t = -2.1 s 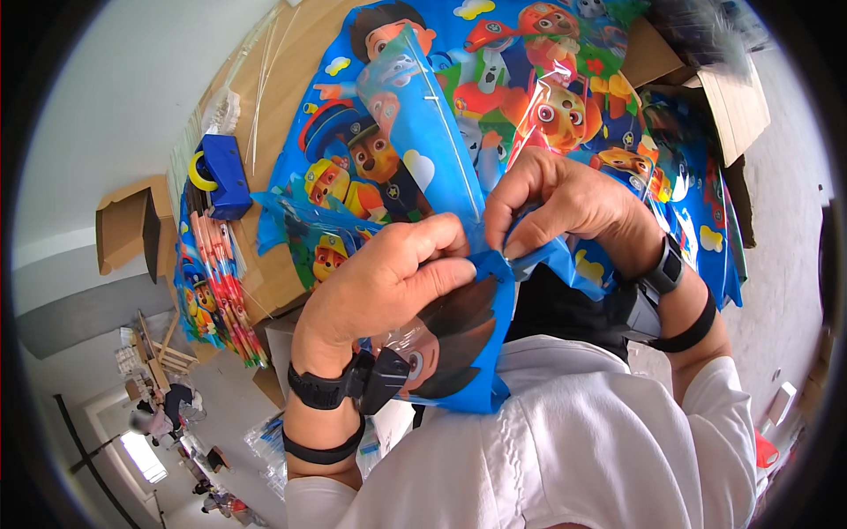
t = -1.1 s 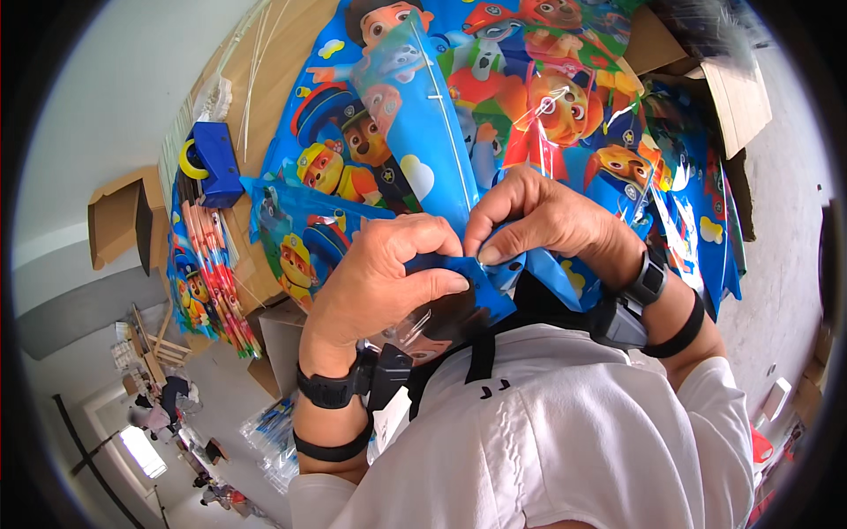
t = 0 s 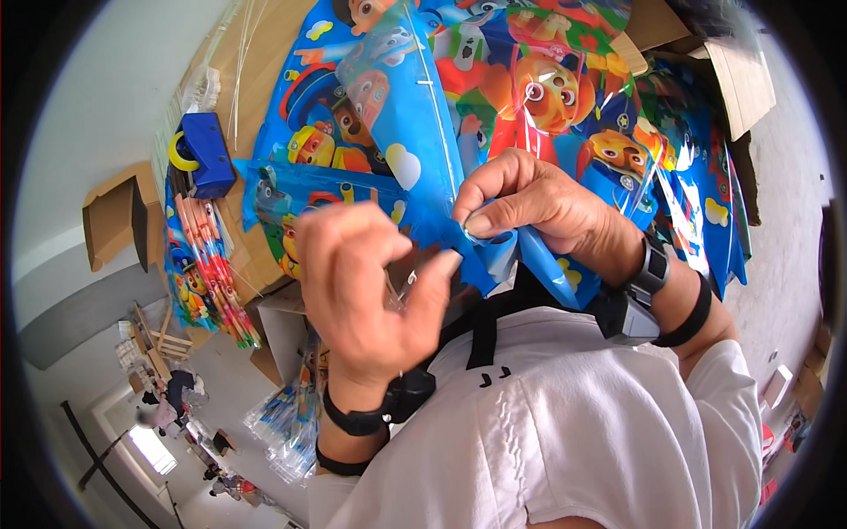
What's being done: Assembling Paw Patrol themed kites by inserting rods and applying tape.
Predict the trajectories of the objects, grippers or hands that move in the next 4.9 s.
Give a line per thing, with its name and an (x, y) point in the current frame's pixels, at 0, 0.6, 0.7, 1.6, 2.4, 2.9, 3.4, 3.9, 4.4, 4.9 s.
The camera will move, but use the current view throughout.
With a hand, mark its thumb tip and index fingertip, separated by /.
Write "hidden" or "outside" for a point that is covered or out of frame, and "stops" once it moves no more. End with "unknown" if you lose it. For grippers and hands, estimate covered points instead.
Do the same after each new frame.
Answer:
blue Paw Patrol kite: (304, 212) (313, 253) (313, 252) (298, 245) (287, 245) (367, 320) (318, 248) (306, 248) (303, 221) (312, 255)
left hand: (448, 252)/(408, 229) (416, 251)/(407, 234) (408, 246)/(402, 233) (402, 230)/(398, 233) (399, 220)/(390, 215) (417, 256)/(415, 238) (453, 279)/(436, 256) (429, 292)/(428, 276) (423, 247)/(386, 247) (402, 253)/(393, 236)
right hand: (471, 229)/(453, 224) (441, 245)/(424, 222) (440, 244)/(422, 222) (423, 224)/(425, 217) (417, 208)/(416, 210) (466, 223)/(441, 211) (471, 239)/(452, 232) (481, 268)/(463, 262) (458, 230)/(442, 227) (434, 217)/(417, 216)

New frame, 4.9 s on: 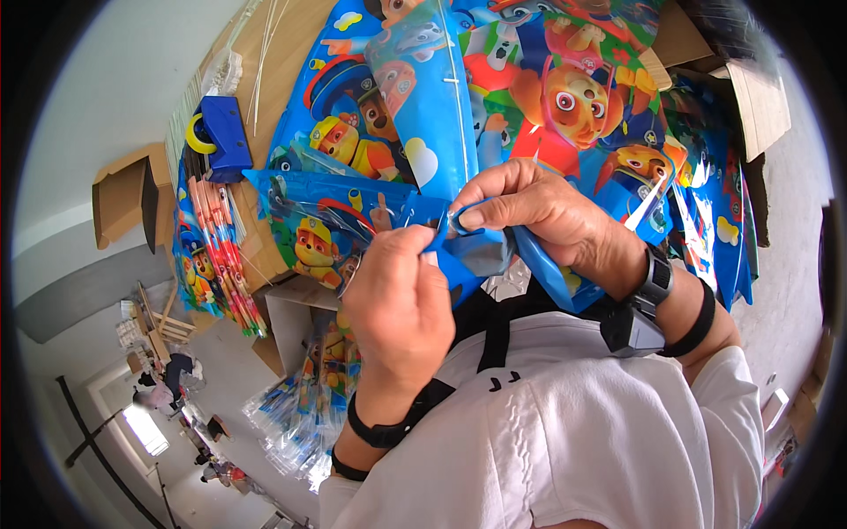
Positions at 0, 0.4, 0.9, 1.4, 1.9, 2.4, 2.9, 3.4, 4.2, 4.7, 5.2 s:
blue Paw Patrol kite: (337, 245) (334, 243) (319, 247) (322, 253) (328, 254) (324, 253) (318, 252) (310, 253) (293, 260) (380, 308) (373, 313)
blue Paw Patrol kite with rod: (510, 126) (512, 125) (509, 124) (501, 134) (503, 137) (502, 142) (499, 142) (496, 145) (488, 132) (486, 125) (486, 123)
left hand: (429, 249)/(422, 231) (439, 234)/(425, 224) (431, 218)/(421, 214) (431, 237)/(414, 255) (419, 243)/(408, 254) (404, 245)/(396, 254) (399, 250)/(395, 265) (394, 260)/(378, 267) (372, 261)/(343, 230) (336, 244)/(317, 213) (337, 226)/(336, 221)
right hand: (464, 216)/(447, 213) (459, 214)/(443, 208) (442, 214)/(438, 209) (442, 250)/(434, 245) (439, 261)/(422, 253) (427, 266)/(412, 258) (426, 262)/(414, 261) (414, 259)/(400, 255) (373, 226)/(363, 225) (364, 208)/(356, 210) (366, 210)/(361, 210)

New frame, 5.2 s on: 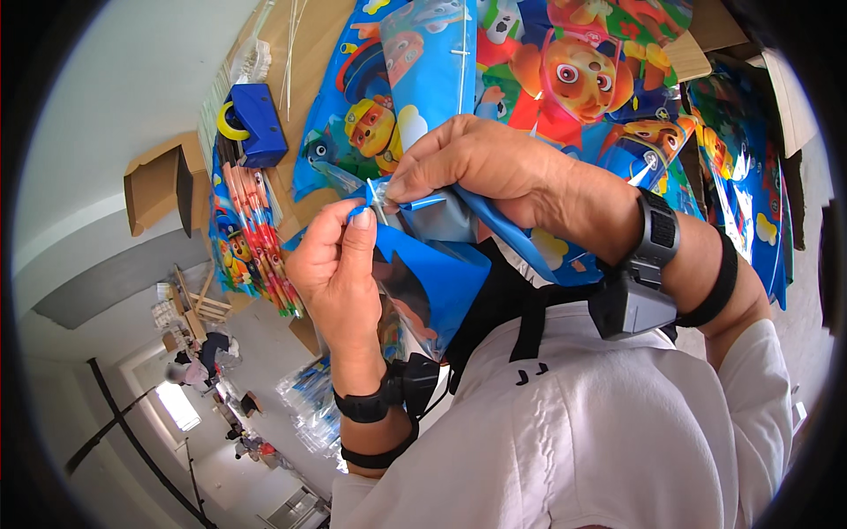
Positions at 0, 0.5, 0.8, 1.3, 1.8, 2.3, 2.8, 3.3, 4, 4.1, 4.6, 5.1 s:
left hand: (364, 210)/(364, 204) (368, 191)/(363, 205) (374, 181)/(376, 209) (363, 182)/(358, 208) (359, 179)/(354, 209) (355, 177)/(358, 209) (360, 177)/(357, 205) (385, 190)/(367, 221) (360, 180)/(363, 212) (360, 179)/(363, 211) (370, 182)/(364, 205) (369, 208)/(370, 200)
right hand: (394, 193)/(389, 193) (388, 198)/(383, 195) (390, 200)/(388, 197) (392, 205)/(382, 202) (403, 212)/(390, 205) (408, 217)/(395, 210) (411, 221)/(398, 211) (410, 222)/(390, 209) (412, 221)/(393, 210) (416, 220)/(397, 211) (415, 218)/(394, 205) (415, 216)/(391, 204)

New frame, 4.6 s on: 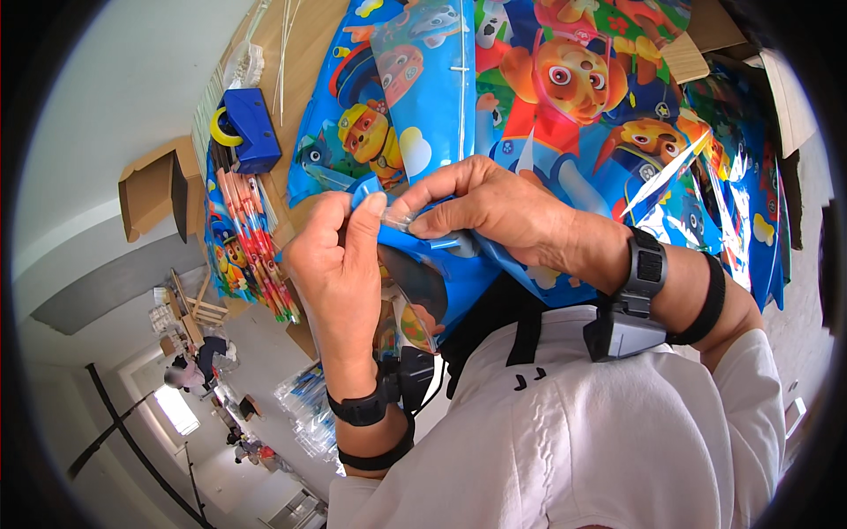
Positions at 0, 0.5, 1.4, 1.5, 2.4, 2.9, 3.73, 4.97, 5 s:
blue Paw Patrol kite: (402, 311) (401, 308) (402, 306) (402, 306) (401, 306) (374, 297) (339, 331) (293, 264) (299, 264)
blue Paw Patrol kite with rod: (511, 114) (510, 113) (505, 106) (505, 105) (500, 110) (494, 104) (406, 100) (267, 133) (271, 136)
left hand: (370, 195)/(364, 218) (369, 221)/(371, 212) (379, 193)/(375, 205) (375, 189)/(369, 207) (351, 190)/(349, 219) (368, 205)/(381, 175) (340, 290)/(344, 276) (313, 246)/(308, 216) (324, 248)/(320, 219)
right hand: (416, 231)/(395, 218) (416, 228)/(391, 215) (413, 204)/(400, 201) (414, 215)/(399, 207) (415, 228)/(395, 221) (408, 216)/(385, 210) (363, 261)/(364, 251) (280, 182)/(289, 174) (281, 179)/(289, 172)

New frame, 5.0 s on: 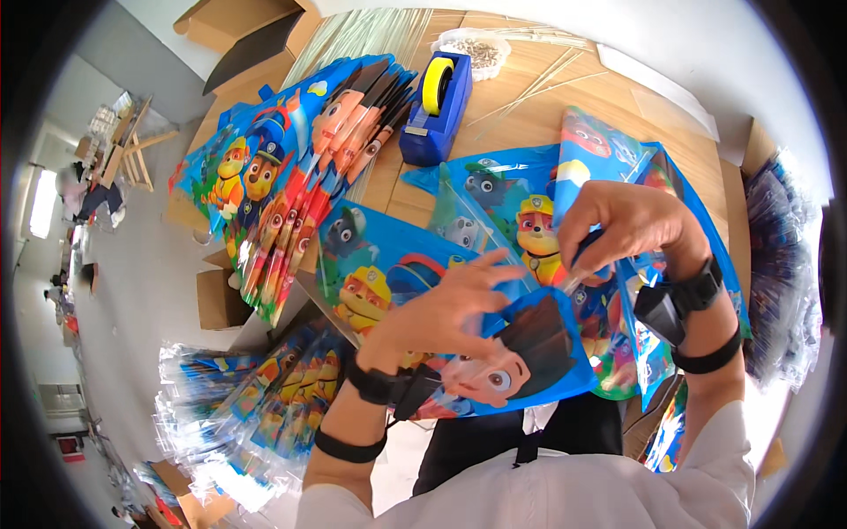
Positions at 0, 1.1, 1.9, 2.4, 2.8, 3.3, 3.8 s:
blue Paw Patrol kite: (430, 324) (323, 315) (352, 282) (362, 279) stops
blue Paw Patrol kite with rod: (622, 258) (571, 241) (553, 197) (550, 195) (549, 198) (540, 199) (537, 200)
left hand: (505, 349)/(509, 313) (449, 235)/(443, 228) (404, 146)/(411, 146) (405, 145)/(416, 138) (409, 152)/(418, 141) (401, 153)/(409, 142) (402, 152)/(409, 142)
right hand: (579, 284)/(575, 279) (478, 184)/(461, 189) (422, 131)/(424, 127) (424, 134)/(426, 130) (424, 135)/(421, 132) (418, 134)/(428, 135) (416, 131)/(424, 134)

